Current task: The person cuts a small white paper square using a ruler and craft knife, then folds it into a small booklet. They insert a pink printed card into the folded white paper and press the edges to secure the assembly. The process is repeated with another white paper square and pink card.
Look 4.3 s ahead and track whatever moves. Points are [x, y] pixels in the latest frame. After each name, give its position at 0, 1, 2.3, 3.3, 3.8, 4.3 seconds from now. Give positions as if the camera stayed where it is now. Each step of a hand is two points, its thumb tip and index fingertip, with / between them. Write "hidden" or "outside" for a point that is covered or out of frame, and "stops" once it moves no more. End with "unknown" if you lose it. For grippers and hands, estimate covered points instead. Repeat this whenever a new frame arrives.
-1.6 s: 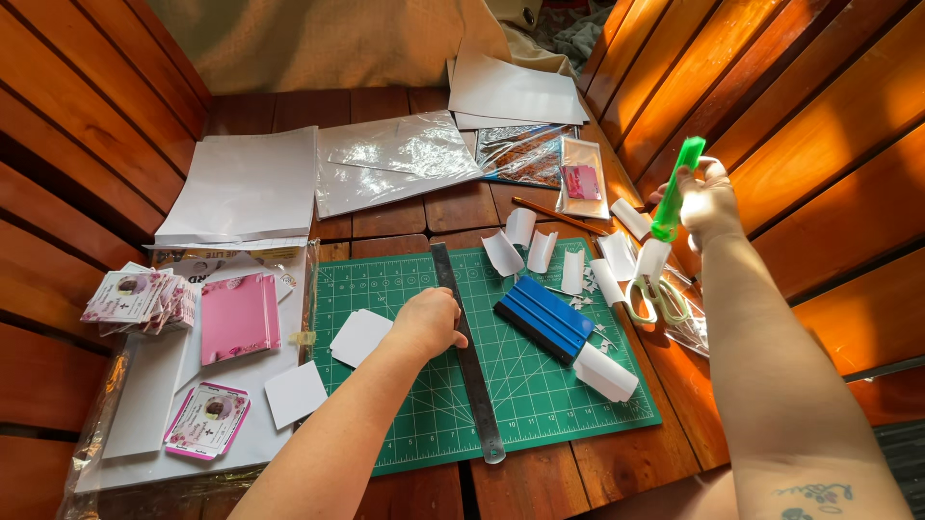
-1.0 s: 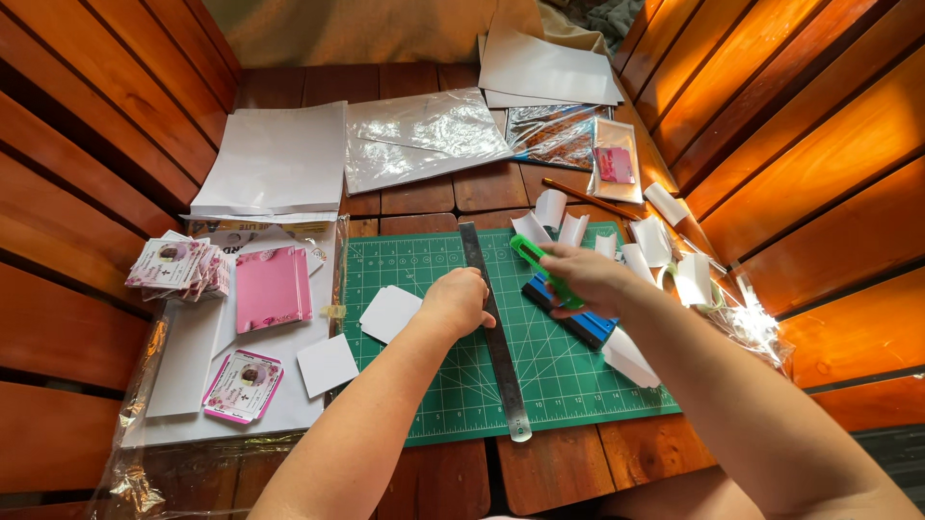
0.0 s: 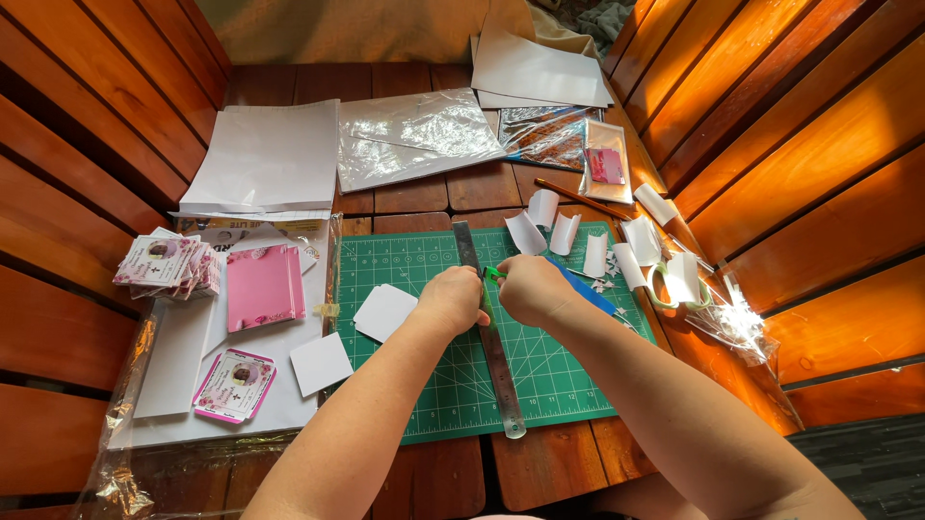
green craft knife: [496, 274] [502, 297] [503, 287] [527, 319] [534, 308] [507, 290]
right hand: [502, 279]/[501, 271] [509, 307]/[504, 291] [512, 294]/[506, 277] [513, 358]/[524, 351] [510, 337]/[529, 341] [516, 304]/[509, 282]

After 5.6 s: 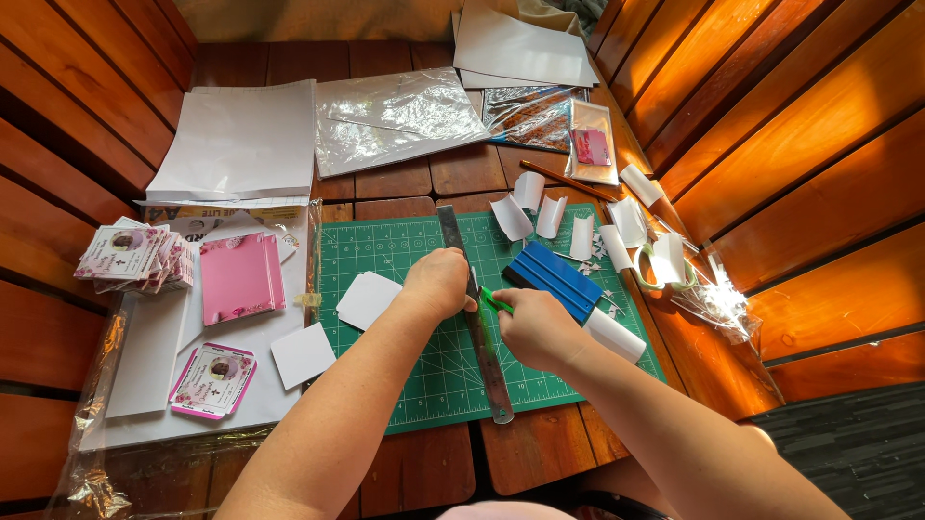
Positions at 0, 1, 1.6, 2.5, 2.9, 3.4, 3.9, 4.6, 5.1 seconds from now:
green craft knife: [497, 302] [488, 272] [509, 314] [708, 237] [703, 270] stops
metal ruler: [476, 315] [475, 315] [475, 314] [476, 316] [475, 316] [460, 279] [479, 306] stops
small white paper square: hidden hidden hidden hidden [453, 295] [424, 279] [394, 259] [465, 252] [467, 234]
blue plastic squeegee: [554, 282] [554, 282] [554, 282] [554, 282] [554, 282] [554, 282] [574, 278] [632, 278] [632, 278]
left hand: [473, 310]/[460, 292] [473, 310]/[459, 298] [475, 309]/[460, 298] [475, 309]/[462, 300] [455, 324]/[454, 279] [406, 295]/[423, 257] [392, 287]/[388, 244] [448, 288]/[425, 249] [405, 322]/[355, 275]
right hand: [502, 315]/[490, 298] [497, 282]/[487, 264] [515, 328]/[503, 312] [709, 264]/[714, 261] [605, 256]/[603, 249] [489, 318]/[482, 305] [508, 287]/[488, 267] [444, 287]/[463, 224] [451, 267]/[474, 201]

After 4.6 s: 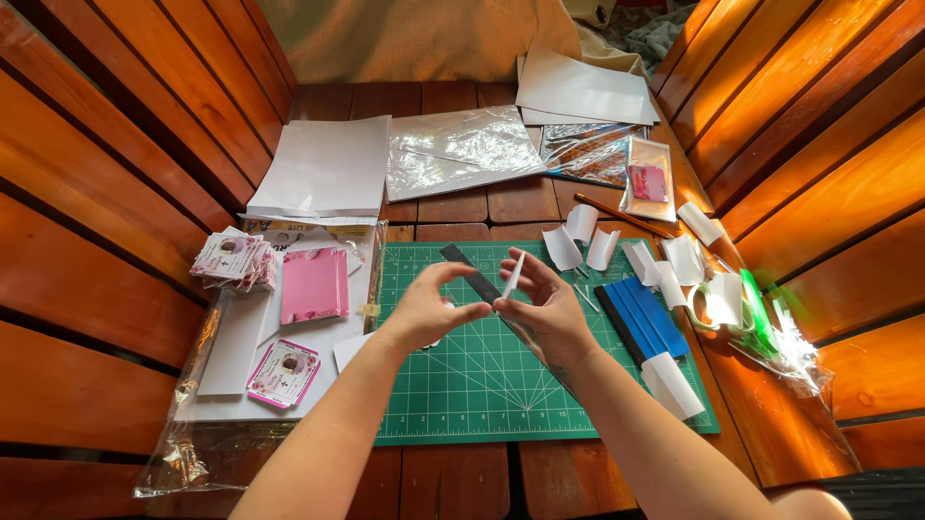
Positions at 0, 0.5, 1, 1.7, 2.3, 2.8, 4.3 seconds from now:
small white paper square: [513, 277] [516, 261] [500, 273] [514, 237] [510, 236] [510, 235] [503, 231]
white rounded-corner card: [431, 341] [438, 313] [461, 290] [526, 230] [516, 232] stops
left hand: [494, 309]/[476, 273] [452, 340]/[410, 292] [472, 303]/[443, 267] [495, 227]/[507, 214] [499, 241]/[507, 215] [497, 241]/[504, 213] [488, 239]/[497, 210]
right hand: [491, 309]/[513, 251] [499, 290]/[525, 230] [489, 301]/[508, 247] [504, 263]/[515, 205] [501, 260]/[506, 205] [498, 263]/[504, 204] [525, 245]/[528, 201]

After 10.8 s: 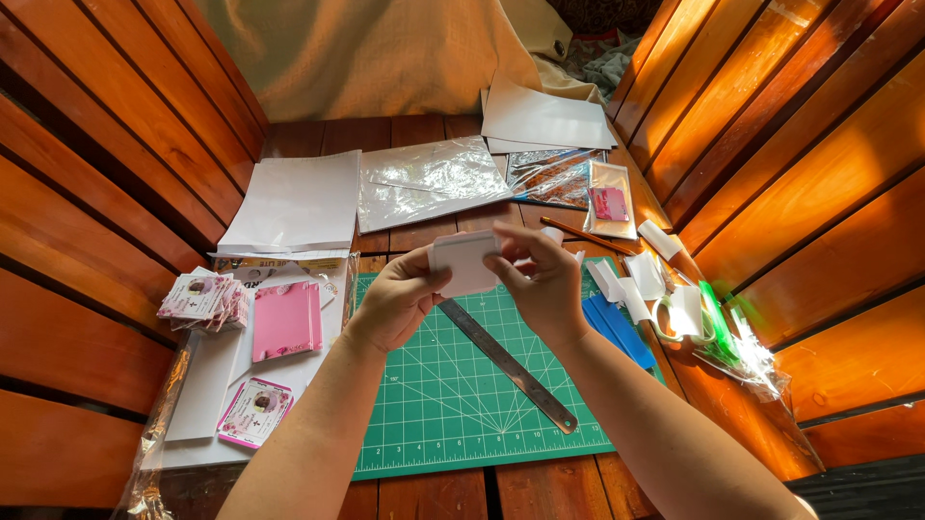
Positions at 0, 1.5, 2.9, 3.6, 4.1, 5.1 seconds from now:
small white paper square: [468, 260] [473, 322] stops
white rounded-corner card: [464, 267] [421, 295] [460, 275] stops
left hand: [448, 272]/[457, 244] [401, 294]/[402, 287] [457, 294]/[459, 291] stops
right hand: [487, 259]/[498, 225] [482, 355]/[473, 348] [457, 302]/[458, 290] stops

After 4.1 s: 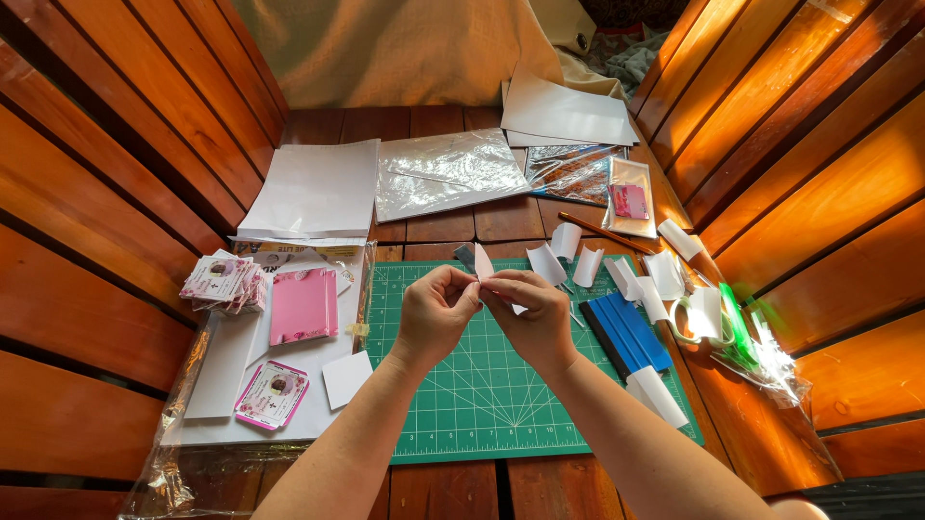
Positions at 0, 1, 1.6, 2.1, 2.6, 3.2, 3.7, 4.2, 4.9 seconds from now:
white rounded-corner card: [483, 266] [485, 266] [485, 267] [485, 268] [484, 300] [481, 288] [476, 285] [464, 314] [464, 339]
left hand: [476, 285]/[478, 284] [472, 287]/[476, 286] [476, 289]/[478, 287] [474, 290]/[477, 287] [475, 292]/[478, 292] [481, 291]/[481, 290] [462, 289]/[465, 293] [444, 305]/[427, 282] [457, 329]/[450, 327]
right hand: [481, 292]/[481, 284] [481, 292]/[478, 285] [480, 293]/[477, 287] [483, 294]/[479, 288] [485, 288]/[480, 285] [490, 280]/[482, 289] [478, 300]/[478, 297] [483, 316]/[482, 315] [472, 333]/[468, 323]

